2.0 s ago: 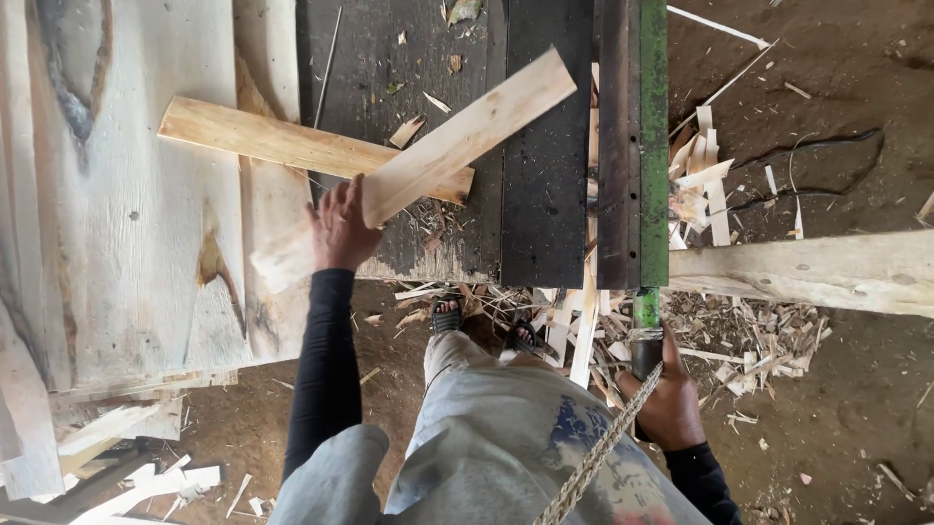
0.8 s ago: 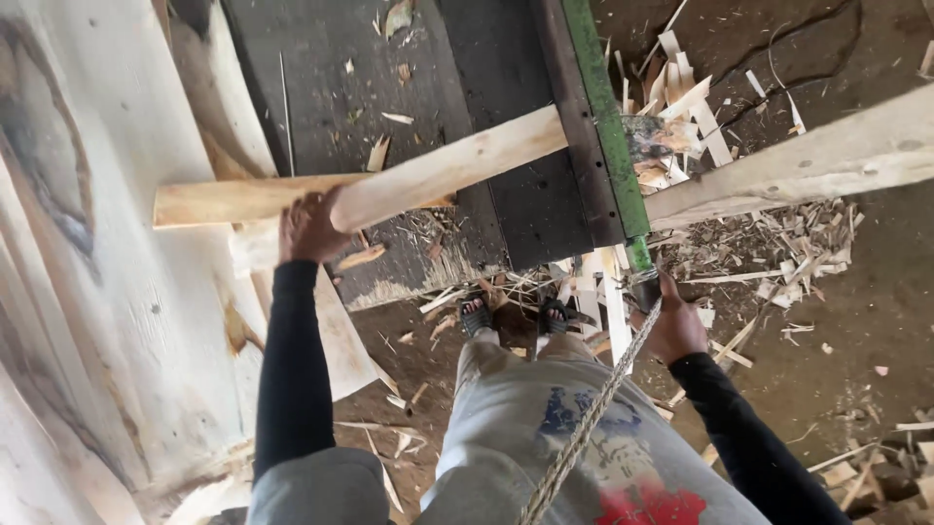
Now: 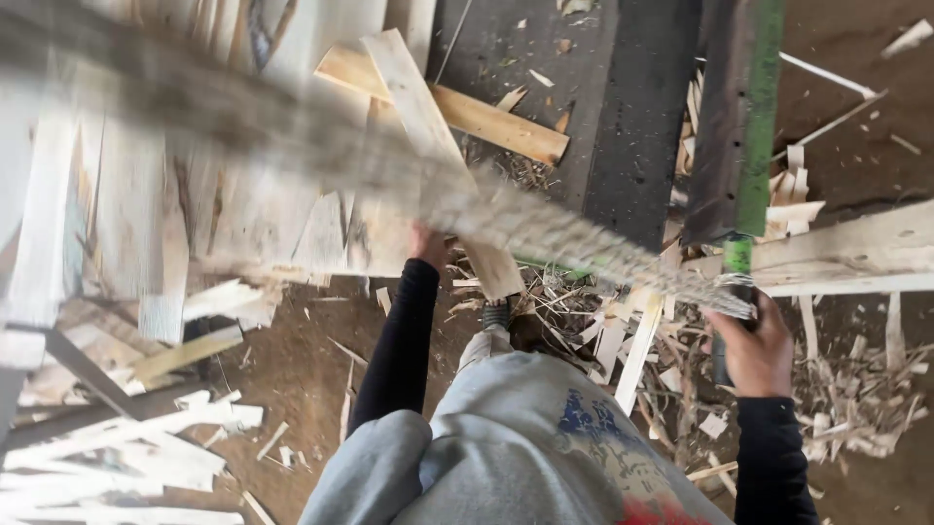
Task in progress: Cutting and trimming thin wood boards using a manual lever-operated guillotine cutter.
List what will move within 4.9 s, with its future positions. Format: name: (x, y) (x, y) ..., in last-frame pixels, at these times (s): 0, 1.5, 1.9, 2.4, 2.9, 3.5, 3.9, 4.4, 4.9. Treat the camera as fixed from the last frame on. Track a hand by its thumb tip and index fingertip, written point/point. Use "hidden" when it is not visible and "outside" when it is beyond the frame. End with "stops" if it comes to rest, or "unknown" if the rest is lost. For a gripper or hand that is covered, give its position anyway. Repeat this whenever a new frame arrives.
pale narrow wood strip: (441, 160) (442, 167) (452, 188) (288, 239) hidden hidden hidden hidden hidden
yellowish narrow wood strip: (452, 109) (484, 97) (390, 162) (185, 248) hidden hidden hidden hidden hidden
green guillotine cutter lever: (741, 146) (781, 150) stops
wide wood sheet with bark knots: hidden (217, 217) (217, 217) (217, 217) (217, 217) (230, 97) (217, 88) (322, 115) (293, 107)
left hand: (459, 236)/(458, 214) (462, 220)/(457, 206) (460, 227)/(458, 222) (324, 270)/(315, 262) (17, 393)/outside (210, 295)/(220, 283) (163, 298)/(183, 276) (235, 295)/(239, 287) (214, 305)/(219, 280)
right hand: (707, 319)/(723, 303) (568, 187)/(571, 182) (494, 254)/(495, 224) (413, 279)/(402, 261) outside (287, 253)/(314, 205) (235, 210)/(248, 202) (418, 225)/(433, 215) (307, 240)/(326, 195)

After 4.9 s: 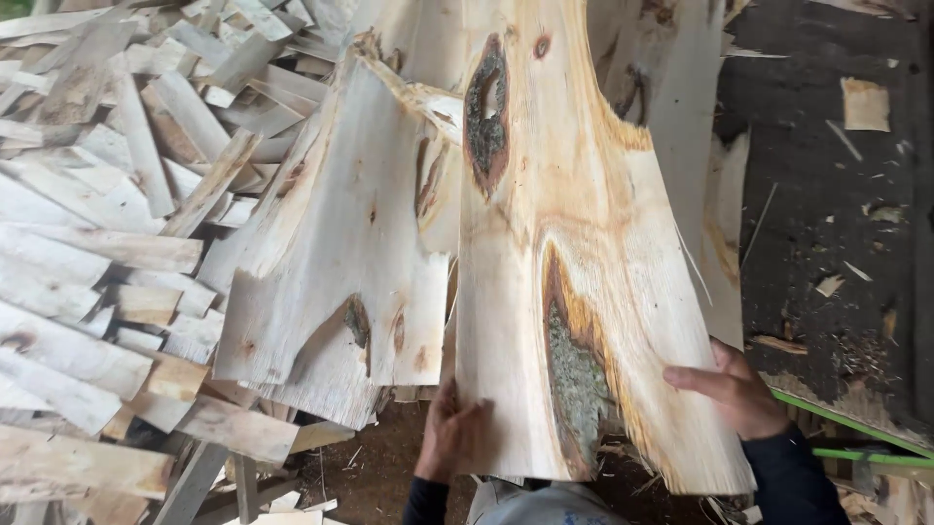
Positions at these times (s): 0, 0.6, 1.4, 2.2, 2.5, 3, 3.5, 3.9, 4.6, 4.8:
wide wood sheet with bark knots: (569, 241) (782, 296) (744, 362) (778, 371) (769, 368) (779, 376) (785, 381) (801, 385) (800, 369) (803, 360)
left hand: (482, 398)/(470, 371) (610, 446)/(593, 402) (671, 473)/(669, 452) (747, 501)/(739, 469) (764, 521)/(748, 472) (761, 516)/(742, 474) (769, 515)/(761, 478) (788, 519)/(780, 482) (768, 495)/(757, 455) (761, 478)/(761, 454)
right hand: (673, 373)/(664, 333) outside/(845, 521) outside outside outside outside outside outside outside outside

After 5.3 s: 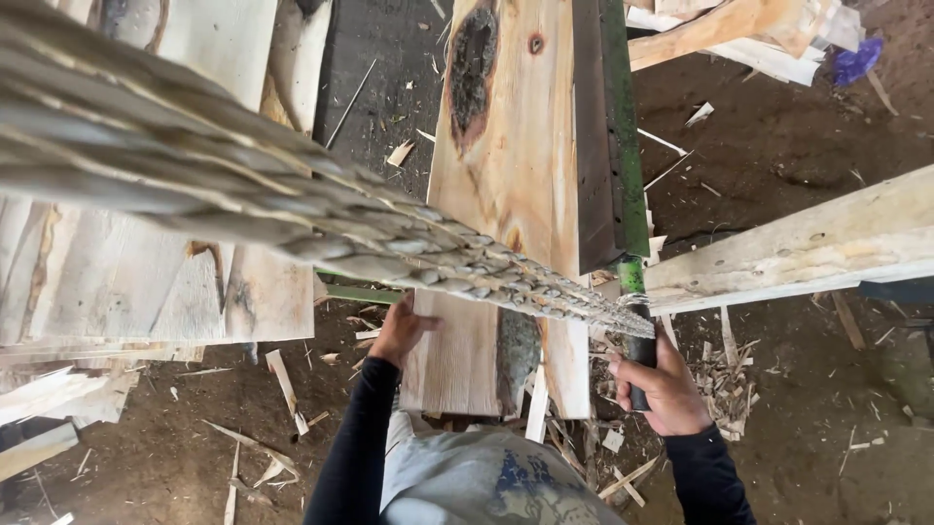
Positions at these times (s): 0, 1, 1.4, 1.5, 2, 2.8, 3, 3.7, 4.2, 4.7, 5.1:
green guillotine cutter lever: (613, 160) (594, 174) (585, 178) (591, 178) (582, 185) (603, 182) (579, 199) (627, 179) (625, 158) (632, 156) (637, 159)
wide wood sheet with bark knots: (506, 190) (506, 194) (496, 199) (498, 200) (500, 200) (505, 175) (510, 174) (494, 182) (490, 161) (486, 151) (485, 114)
left hand: (440, 321)/(434, 297) (446, 310)/(434, 288) (441, 314)/(440, 294) (442, 314)/(440, 292) (447, 313)/(443, 296) (455, 254)/(459, 238) (464, 256)/(464, 235) (439, 294)/(408, 260) (541, 303)/(508, 256) (520, 274)/(497, 245) (468, 210)/(472, 199)
right hand: (613, 367)/(628, 306) (591, 370)/(608, 342) (590, 373)/(609, 334) (596, 378)/(611, 339) (581, 372)/(594, 349) (600, 356)/(612, 342) (561, 376)/(584, 354) (599, 355)/(604, 341) (595, 349)/(601, 343) (590, 347)/(598, 340) (579, 354)/(550, 340)

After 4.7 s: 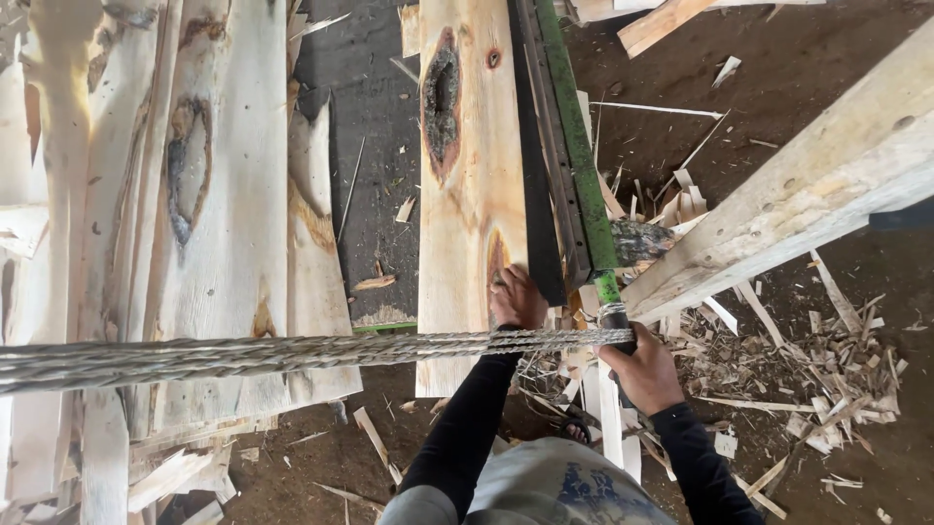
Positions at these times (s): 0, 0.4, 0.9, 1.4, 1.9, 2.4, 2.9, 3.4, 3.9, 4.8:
green guillotine cutter lever: (574, 160) (575, 164) (575, 164) (575, 164) (575, 164) (560, 166) (553, 165) (557, 165) (552, 160) (528, 163)
wide wood sheet with bark knots: (471, 182) (450, 155) (485, 215) (529, 229) (525, 236) (523, 238) (534, 246) (544, 240) (544, 209) (536, 217)
left hand: (534, 288)/(506, 265) (457, 244)/(461, 232) (431, 317)/(434, 299) (482, 305)/(470, 281) (482, 312)/(468, 286) (487, 317)/(471, 285) (498, 329)/(485, 296) (513, 309)/(507, 280) (527, 263)/(514, 235) (520, 278)/(509, 247)
right hand: (601, 350)/(614, 340) (593, 359)/(572, 348) (548, 360)/(549, 352) (597, 392)/(606, 386) (592, 396)/(604, 384) (623, 345)/(614, 327) (613, 358)/(616, 322) (599, 360)/(605, 324) (603, 362)/(605, 317) (588, 349)/(592, 318)

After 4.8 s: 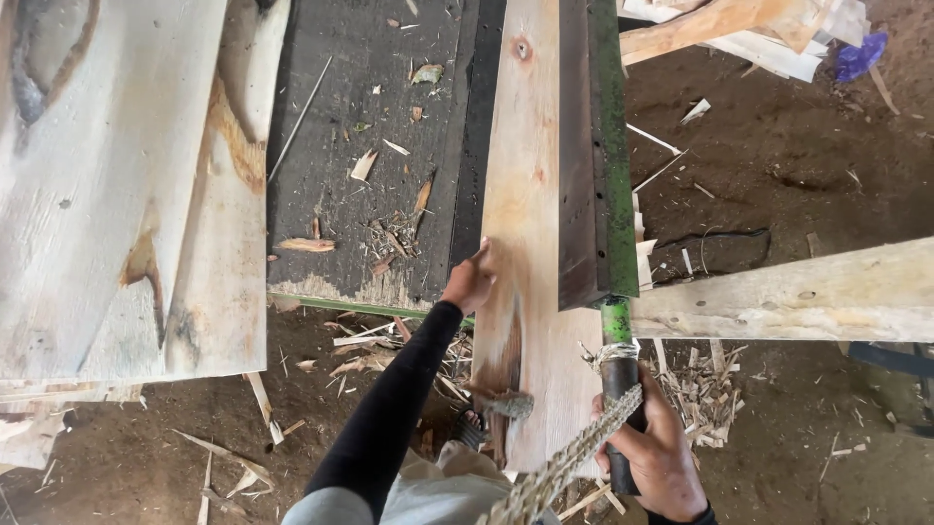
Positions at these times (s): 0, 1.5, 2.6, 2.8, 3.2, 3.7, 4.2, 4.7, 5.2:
green guillotine cutter lever: (598, 182) (642, 181) (597, 189) (584, 193) (582, 195) (616, 205) (616, 199) (586, 205) (633, 219)
left hand: (490, 275)/(484, 237) (505, 267)/(496, 231) (512, 255)/(500, 222) (511, 265)/(504, 227) (503, 264)/(502, 218) (512, 263)/(507, 217) (513, 253)/(508, 208) (522, 254)/(510, 211) (514, 254)/(489, 209)
right hand: (597, 411)/(600, 370) (593, 404)/(606, 361) (585, 399)/(598, 360) (560, 397)/(579, 361) (562, 393)/(578, 359) (577, 403)/(592, 373) (574, 388)/(590, 362) (560, 394)/(585, 370) (588, 388)/(601, 364)

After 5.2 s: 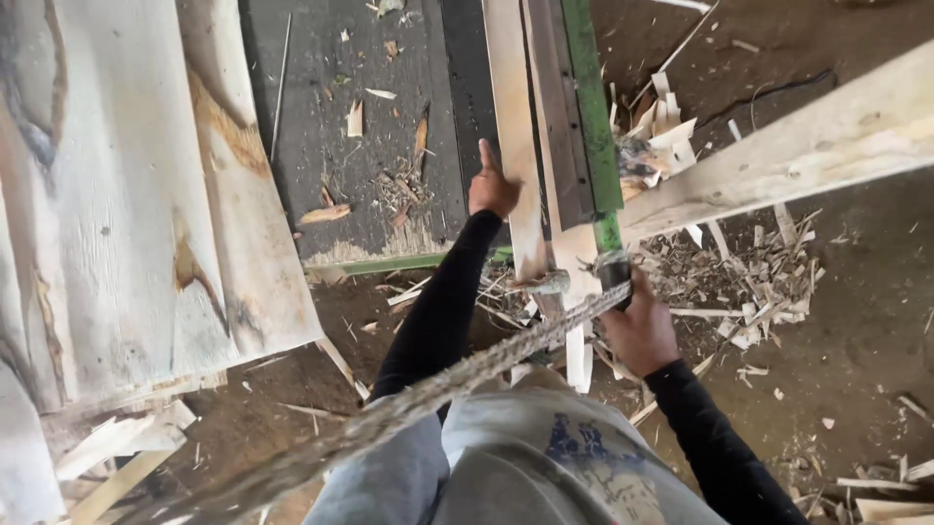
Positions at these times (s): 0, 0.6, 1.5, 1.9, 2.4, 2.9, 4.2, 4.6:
green guillotine cutter lever: (576, 131) (622, 171) stops
wide wood sheet with bark knots: (514, 131) (525, 170) (470, 191) (481, 200) (450, 167) (215, 127) (148, 187) (148, 187)
pale cut wood board with reddish knot: (566, 233) (566, 233) (566, 233) (566, 233) (566, 233) (555, 156) (692, 27) outside
left hand: (517, 183)/(480, 142) (497, 227)/(496, 224) (474, 222)/(472, 221) (486, 226)/(484, 231) (433, 213)/(439, 208) (340, 268)/(293, 247) (507, 223)/(490, 190) (569, 93)/(520, 73)
right hand: (608, 305)/(621, 277) (526, 337)/(536, 319) (577, 342)/(568, 333) (545, 315)/(541, 312) (521, 341)/(515, 321) (556, 306)/(588, 293) (707, 266)/(718, 252) (697, 159)/(698, 138)

